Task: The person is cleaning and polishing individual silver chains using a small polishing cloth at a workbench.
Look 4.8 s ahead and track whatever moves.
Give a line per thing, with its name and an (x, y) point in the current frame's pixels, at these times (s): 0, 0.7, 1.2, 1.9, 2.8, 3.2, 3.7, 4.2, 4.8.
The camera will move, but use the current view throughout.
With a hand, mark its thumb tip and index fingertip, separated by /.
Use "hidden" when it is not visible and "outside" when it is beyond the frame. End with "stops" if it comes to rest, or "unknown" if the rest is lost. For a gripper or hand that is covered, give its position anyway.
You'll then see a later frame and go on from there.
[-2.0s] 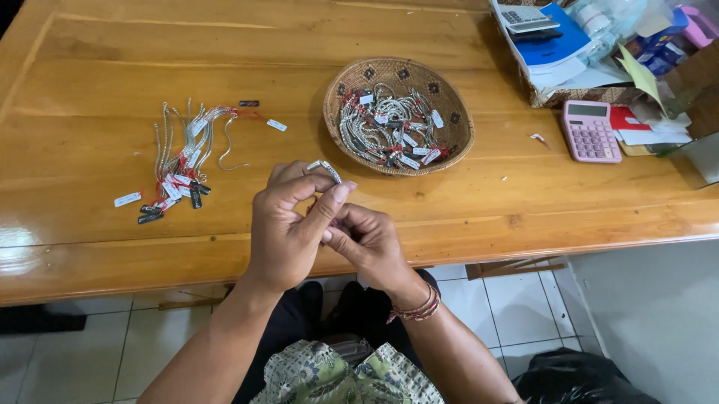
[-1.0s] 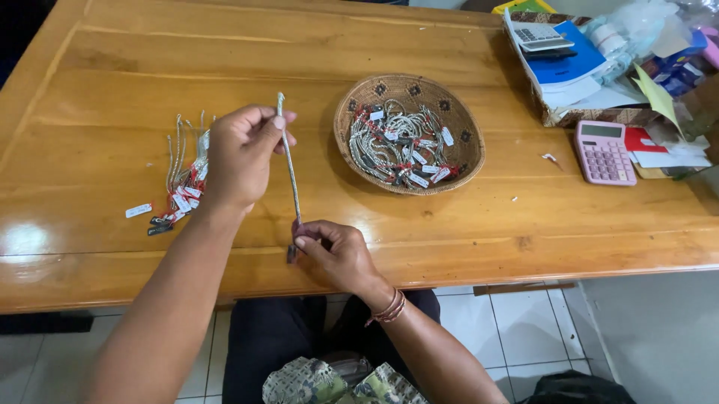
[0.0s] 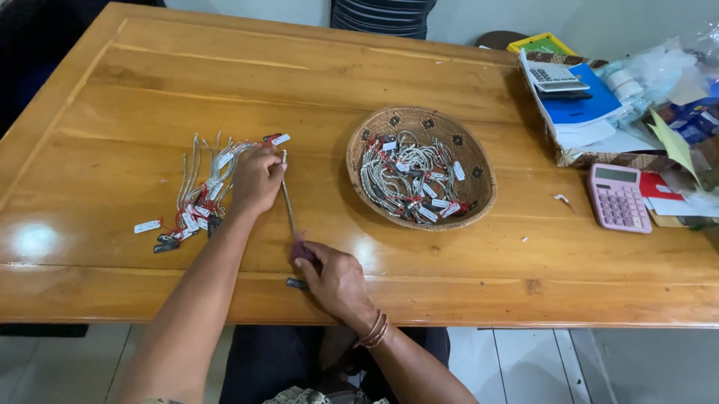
smooth silver chain with tag: (288, 202) (292, 205) (281, 232) (292, 223) (281, 185) (281, 185) (278, 202) (268, 196) (263, 190)
braided silver chain with tag: hidden hidden hidden hidden hidden hidden (440, 190) (366, 238) (362, 243)
small maroon polishing cloth: (300, 249) (295, 264) (317, 284) (329, 254) hidden hidden (431, 172) (382, 238) (380, 242)
left hand: (287, 164)/(282, 161) (266, 212)/(258, 171) (285, 199)/(274, 159) (312, 234)/(305, 183) (295, 230)/(296, 206) (280, 233)/(291, 209) (305, 271)/(302, 232) (277, 246)/(265, 214) (293, 191)/(283, 154)
right hand: (298, 262)/(301, 247) (298, 271)/(291, 258) (322, 287)/(313, 286) (332, 258)/(324, 250) (364, 157)/(386, 166) (399, 145)/(408, 158) (444, 159)/(444, 167) (377, 245)/(382, 247) (374, 247)/(374, 250)

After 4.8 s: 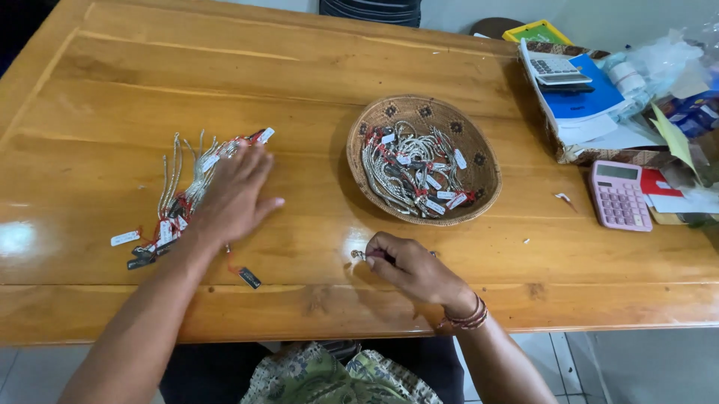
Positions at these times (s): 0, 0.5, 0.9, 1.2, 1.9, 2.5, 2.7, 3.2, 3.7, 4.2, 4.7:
braided silver chain with tag: (359, 256) (365, 259) (377, 262) (367, 264) (363, 265) (375, 263) (390, 260) (386, 263) (398, 258) (367, 265) (395, 259)
small maroon polishing cloth: (379, 255) (410, 251) (425, 249) (403, 247) (379, 246) (411, 250) (333, 263) (331, 267) (344, 265) (381, 256) (332, 270)
left hand: (284, 198)/(272, 158) (333, 262)/(329, 265) (345, 273)/(335, 265) (331, 278)/(325, 265) (333, 273)/(332, 275) (333, 274)/(333, 277) (331, 276)/(330, 280) (330, 277)/(332, 279) (332, 276)/(331, 276) (330, 281)/(331, 267) (329, 277)/(329, 281)
right hand: (373, 260)/(373, 263) (402, 258)/(403, 253) (419, 252)/(423, 246) (414, 261)/(397, 244) (387, 257)/(386, 264) (421, 256)/(418, 251) (344, 267)/(343, 277) (342, 275)/(338, 274) (352, 267)/(346, 267) (390, 261)/(384, 253) (345, 271)/(342, 266)

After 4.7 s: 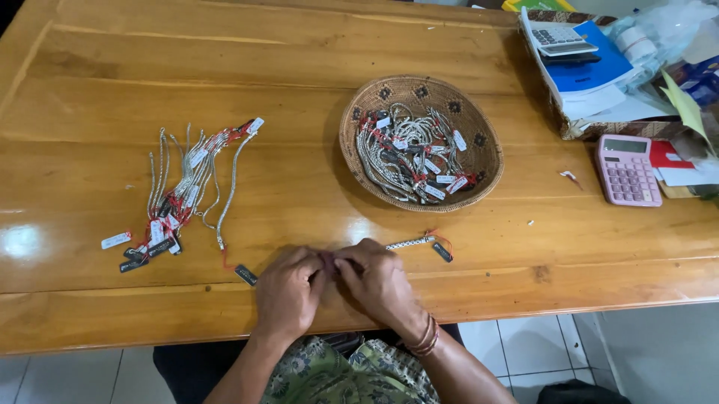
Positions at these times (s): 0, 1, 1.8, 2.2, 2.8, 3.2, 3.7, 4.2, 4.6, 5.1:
braided silver chain with tag: (392, 247) (388, 247) (403, 245) (405, 245) (347, 250) (346, 270) (347, 274) (346, 274) (349, 276) (341, 250)
small maroon polishing cloth: (328, 261) (330, 261) (333, 258) (340, 255) (346, 230) (350, 230) (338, 220) (330, 231) (343, 224) (337, 229)
left hand: (325, 269)/(325, 272) (333, 292)/(324, 274) (339, 273)/(335, 263) (346, 270)/(339, 266) (340, 237)/(338, 228) (332, 235)/(339, 232) (341, 246)/(349, 252) (340, 242)/(348, 244) (353, 253)/(357, 257) (340, 248)/(340, 249)
right hand: (341, 262)/(338, 257) (336, 259)/(343, 266) (344, 252)/(347, 266) (350, 256)/(347, 255) (358, 243)/(355, 238) (354, 235)/(361, 228) (344, 226)/(337, 227) (338, 233)/(338, 226) (345, 231)/(343, 234) (345, 236)/(340, 235)

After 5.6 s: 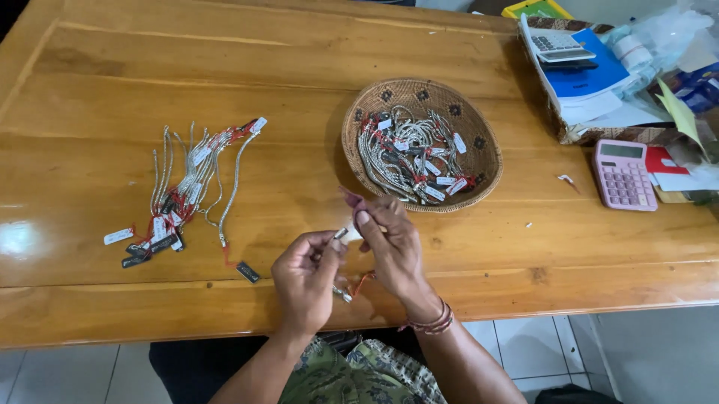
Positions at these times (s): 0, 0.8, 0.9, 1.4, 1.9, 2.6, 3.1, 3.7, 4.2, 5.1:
braided silver chain with tag: (337, 281) (331, 265) (331, 263) (333, 274) (334, 277) (333, 244) (325, 247) (335, 283) (349, 254) (339, 268)
small maroon polishing cloth: (357, 209) (338, 236) (339, 232) (353, 227) (365, 215) (365, 234) (361, 244) (352, 232) (357, 235) (338, 241)
left hand: (338, 246)/(341, 239) (329, 238)/(337, 241) (331, 240)/(333, 248) (339, 239)/(349, 246) (340, 250)/(352, 234) (341, 240)/(345, 242) (348, 243)/(343, 244) (344, 248)/(356, 250) (351, 260)/(361, 257) (320, 228)/(343, 223)
right hand: (360, 218)/(349, 204) (348, 249)/(348, 217) (344, 243)/(343, 222) (357, 234)/(351, 225) (368, 208)/(356, 216) (372, 224)/(369, 220) (369, 231)/(370, 225) (343, 244)/(342, 227) (350, 224)/(342, 232) (338, 239)/(345, 242)

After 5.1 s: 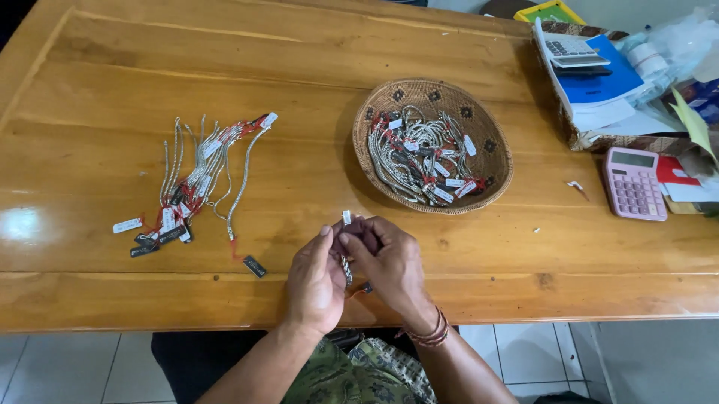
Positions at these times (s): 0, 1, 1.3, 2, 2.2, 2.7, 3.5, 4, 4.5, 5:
braided silver chain with tag: (346, 265) (344, 264) (354, 281) (353, 258) (341, 238) (350, 259) (368, 298) (353, 297) (355, 302) (361, 302)
small maroon polishing cloth: (346, 238) (356, 247) (361, 238) (358, 235) (362, 267) (345, 262) (357, 265) (363, 267) (356, 270) (359, 248)
left hand: (329, 224)/(352, 220) (355, 226)/(354, 215) (354, 225)/(357, 221) (341, 214)/(348, 221) (340, 217)/(349, 223) (344, 227)/(346, 221) (352, 244)/(357, 257) (352, 257)/(363, 273) (342, 258)/(355, 231) (360, 268)/(349, 282)
right hand: (346, 235)/(353, 238) (355, 232)/(346, 249) (351, 231)/(347, 250) (370, 239)/(349, 234) (369, 266)/(365, 245) (343, 245)/(333, 256) (358, 246)/(350, 261) (366, 247)/(363, 279) (358, 255)/(345, 262) (382, 241)/(371, 252)

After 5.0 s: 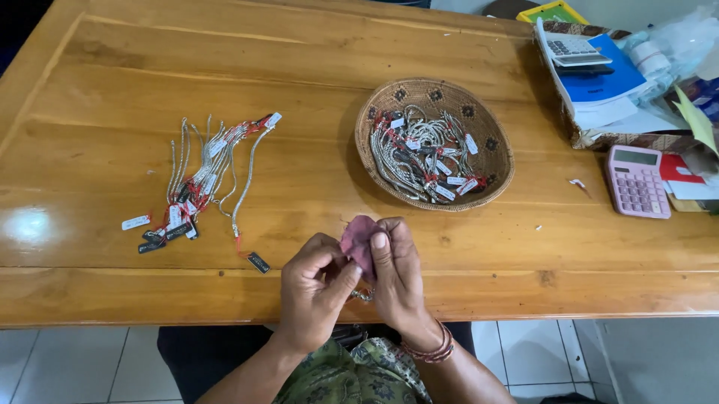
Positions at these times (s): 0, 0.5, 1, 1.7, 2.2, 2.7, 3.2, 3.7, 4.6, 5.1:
braided silver chain with tag: (361, 295) (363, 297) (358, 283) (350, 262) (349, 258) (347, 254) (346, 250) (349, 244) (340, 243) (340, 241)
small maroon polishing cloth: (358, 242) (357, 249) (363, 263) (370, 281) (360, 286) (373, 284) (364, 272) (370, 264) (353, 272) (351, 268)
left hand: (360, 263)/(349, 277) (347, 254)/(348, 255) (352, 263)/(365, 254) (349, 271)/(356, 253) (356, 261)/(359, 253) (360, 263)/(366, 257) (346, 253)/(351, 233) (358, 251)/(366, 229) (335, 216)/(347, 220) (334, 209)/(348, 220)
right hand: (380, 235)/(370, 246) (360, 249)/(354, 256) (367, 258)/(363, 283) (373, 288)/(356, 285) (354, 282)/(347, 291) (378, 288)/(365, 294) (356, 271)/(354, 289) (366, 261)/(364, 280) (351, 275)/(338, 276) (348, 263)/(345, 278)

